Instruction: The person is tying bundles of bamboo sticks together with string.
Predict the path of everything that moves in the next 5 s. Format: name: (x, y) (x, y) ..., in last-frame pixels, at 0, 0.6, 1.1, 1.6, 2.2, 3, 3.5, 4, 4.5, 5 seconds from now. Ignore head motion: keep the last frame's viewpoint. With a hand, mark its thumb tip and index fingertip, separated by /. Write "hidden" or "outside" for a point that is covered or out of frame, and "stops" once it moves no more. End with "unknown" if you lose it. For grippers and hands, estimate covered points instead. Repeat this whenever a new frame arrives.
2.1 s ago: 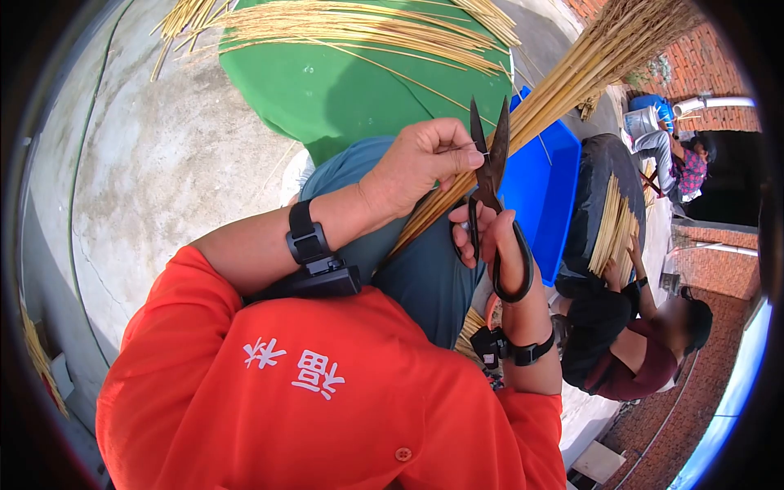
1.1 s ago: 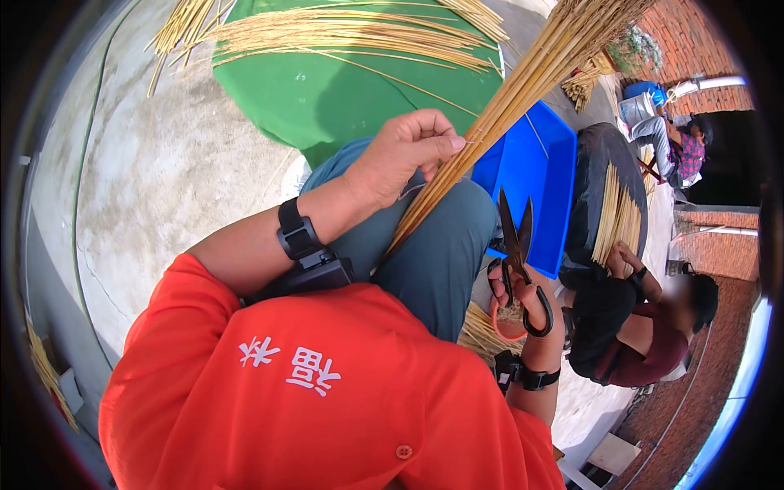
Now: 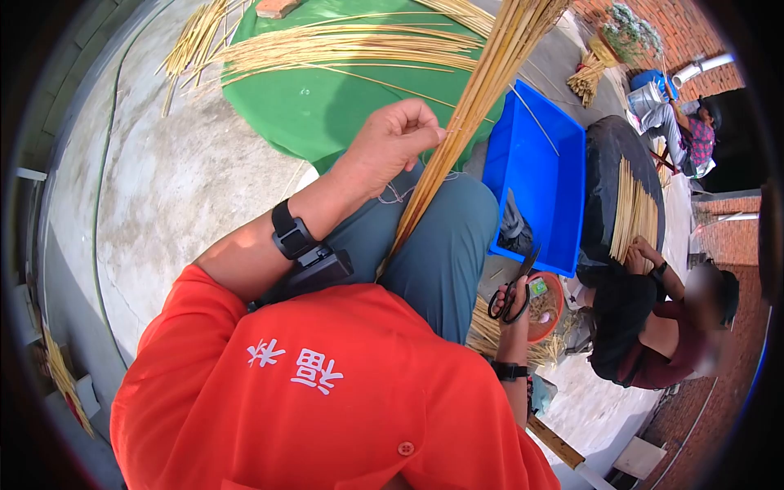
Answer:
black-handled scissors: (513, 285) (519, 311) (514, 318) (508, 316) (507, 316) (511, 310) hidden hidden hidden hidden
long bundle of bamboo sticks: (463, 125) (464, 123) (473, 122) (474, 120) (472, 131) (474, 113) (470, 113) (460, 112) (456, 119) (458, 121)
thin white string: (398, 192) (396, 195) (403, 194) (403, 194) (428, 195) (405, 190) (394, 192) (384, 191) (389, 189) (390, 190)
left hand: (443, 130)/(434, 135) (444, 123)/(437, 125) (445, 136)/(443, 135) (442, 131)/(438, 131) (440, 124)/(444, 121) (436, 133)/(440, 132) (428, 139)/(423, 140) (417, 142)/(415, 146) (415, 140)/(413, 142) (415, 137)/(411, 138)
right hand: (526, 273)/(503, 285) (524, 302)/(520, 306) (518, 310)/(516, 316) (515, 307)/(514, 314) (515, 308)/(512, 317) (514, 306)/(510, 311) (522, 209)/(538, 185) (427, 146)/(442, 134) stops

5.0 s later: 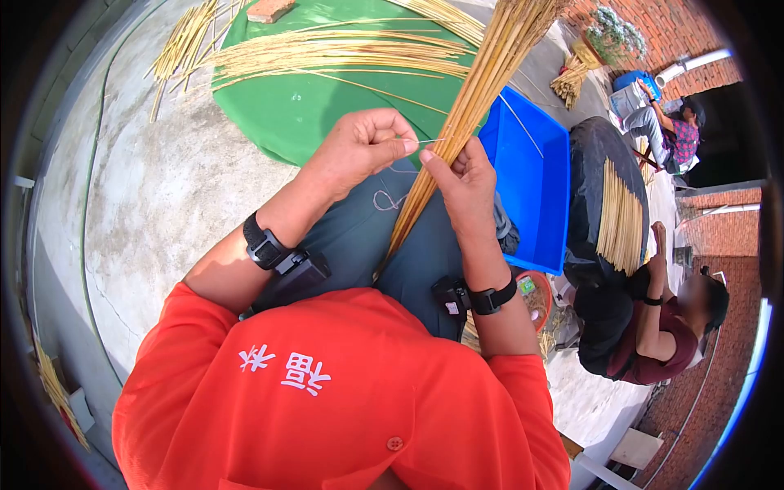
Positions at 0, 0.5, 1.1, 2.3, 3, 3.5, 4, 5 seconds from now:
long bundle of bamboo sticks: (458, 129) (460, 133) (457, 131) (455, 148) stops
thin white string: (392, 194) (393, 195) (393, 192) (386, 172) (384, 183) (481, 220) (465, 232) (486, 220)
left hand: (417, 143)/(413, 144) (420, 148)/(415, 150) (416, 150)/(414, 152) (363, 129)/(366, 126) (355, 141)/(363, 132) (366, 155)/(379, 134) (364, 159)/(374, 141) (375, 159)/(385, 146)
right hand: (424, 151)/(440, 139) (434, 159)/(449, 135) (435, 140)/(448, 125) (399, 211)/(400, 200) (400, 239)/(405, 237) (596, 275)/(600, 269) (591, 265)/(589, 263) (602, 262)/(599, 259)

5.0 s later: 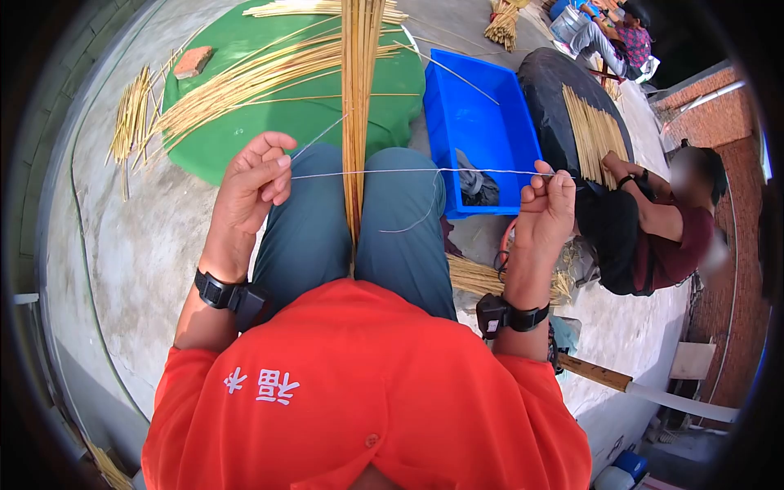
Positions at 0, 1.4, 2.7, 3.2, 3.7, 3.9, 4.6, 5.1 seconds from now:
thin white string: (410, 170) (388, 170) (415, 219) (403, 217) (420, 216) (404, 219) (379, 216) (363, 230)
left hand: (287, 155)/(294, 141) (274, 151)/(277, 132) (401, 214)/(401, 215) (360, 212)/(360, 206) (377, 231)/(369, 225) (317, 217)/(310, 217) (198, 172)/(199, 180) (231, 102)/(236, 105)
right hand: (563, 173)/(560, 171) (561, 181)/(558, 173) (455, 204)/(456, 194) (496, 193)/(492, 184) (534, 192)/(529, 185) (579, 200)/(572, 191) (639, 307)/(636, 299) (423, 272)/(422, 270)

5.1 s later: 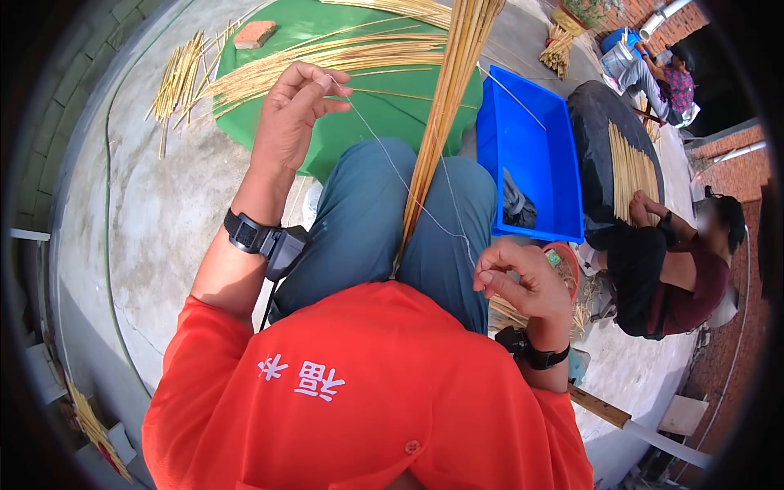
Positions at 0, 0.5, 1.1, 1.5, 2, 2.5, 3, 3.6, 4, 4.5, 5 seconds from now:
left hand: (323, 74)/(326, 78) (454, 170)/(445, 173) (437, 180)/(434, 183) (417, 184)/(417, 186) (431, 186)/(433, 184) (428, 191)/(424, 189) (420, 183)/(414, 185) (419, 194)/(413, 195) (424, 200)/(419, 202) (407, 189)/(401, 191) (393, 190)/(388, 194)
right hand: (484, 277)/(484, 274) (459, 190)/(465, 177) (451, 183)/(455, 173) (442, 196)/(441, 169) (458, 184)/(456, 195) (436, 212)/(436, 216) (439, 216)/(449, 218) (443, 214)/(457, 208) (449, 208)/(466, 199) (451, 197)/(448, 193) (467, 189)/(467, 183)

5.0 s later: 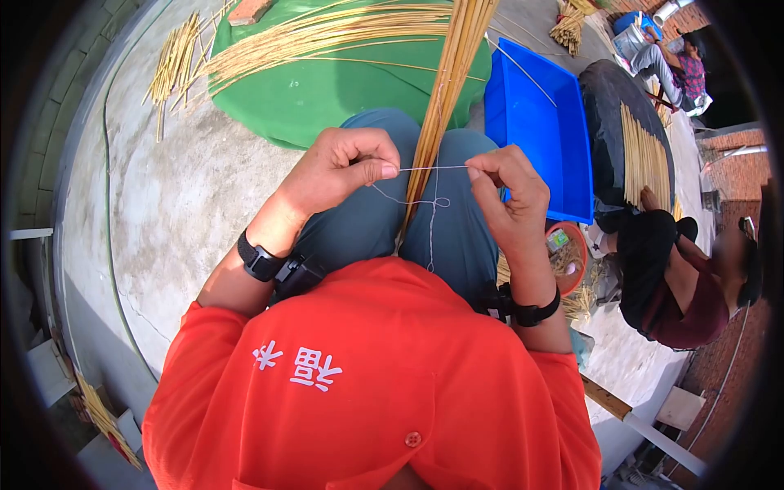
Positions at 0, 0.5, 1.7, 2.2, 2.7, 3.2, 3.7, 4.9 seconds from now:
long bundle of bamboo sticks: (442, 104) (442, 104) (442, 104) (442, 104) (442, 104) (442, 104) (442, 104) (456, 93)
thin white string: (435, 201) (435, 201) (487, 220) (504, 189) (491, 179) (564, 192) (586, 214) (577, 208)
left hand: (395, 168)/(389, 173) (405, 186)/(403, 189) (342, 115)/(347, 116) (316, 87)/(326, 91) (301, 85)/(310, 87) (369, 81)/(375, 83) (445, 140)/(444, 137) (460, 124)/(476, 136)
right hand: (477, 167)/(477, 162) (480, 167)/(476, 162) (606, 251)/(596, 252) (608, 219)/(601, 219) (607, 217)/(606, 195) (675, 336)/(677, 321) (700, 389)/(697, 379) unknown

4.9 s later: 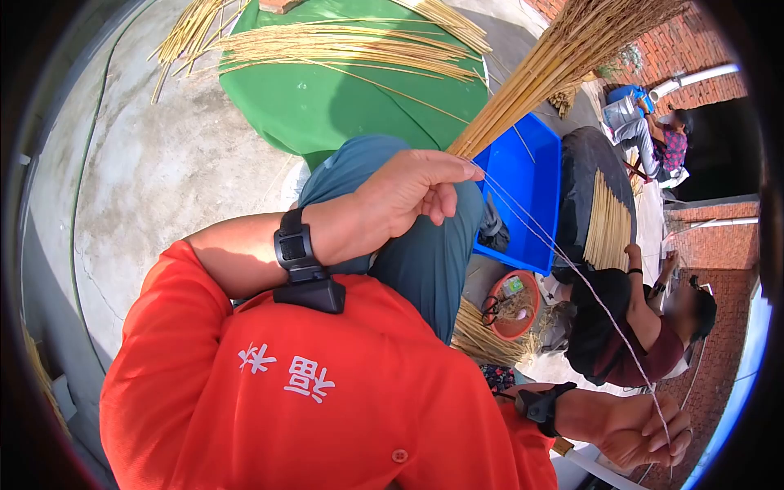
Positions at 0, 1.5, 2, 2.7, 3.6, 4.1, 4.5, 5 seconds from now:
long bundle of bamboo sticks: (478, 137) (474, 134) (477, 135) (484, 143) (466, 54) (452, 47) (460, 56) (456, 59)
thin white string: (557, 249) (554, 245) (562, 243) (577, 257) (543, 126) (461, 84) (463, 102) (460, 107)
left hand: (467, 164)/(476, 176) (454, 148)/(450, 147) (464, 153)/(459, 148) (476, 157)/(481, 129) (476, 63)/(475, 56) (458, 60)/(458, 54) (467, 67)/(468, 65) (464, 72)/(463, 67)
right hand: (670, 458)/(667, 458) (665, 460)/(663, 457) (671, 456)/(667, 456) (686, 451)/(678, 453) (643, 115)/(639, 116) (457, 66)/(457, 52) (463, 84)/(465, 74) (454, 85)/(454, 72)

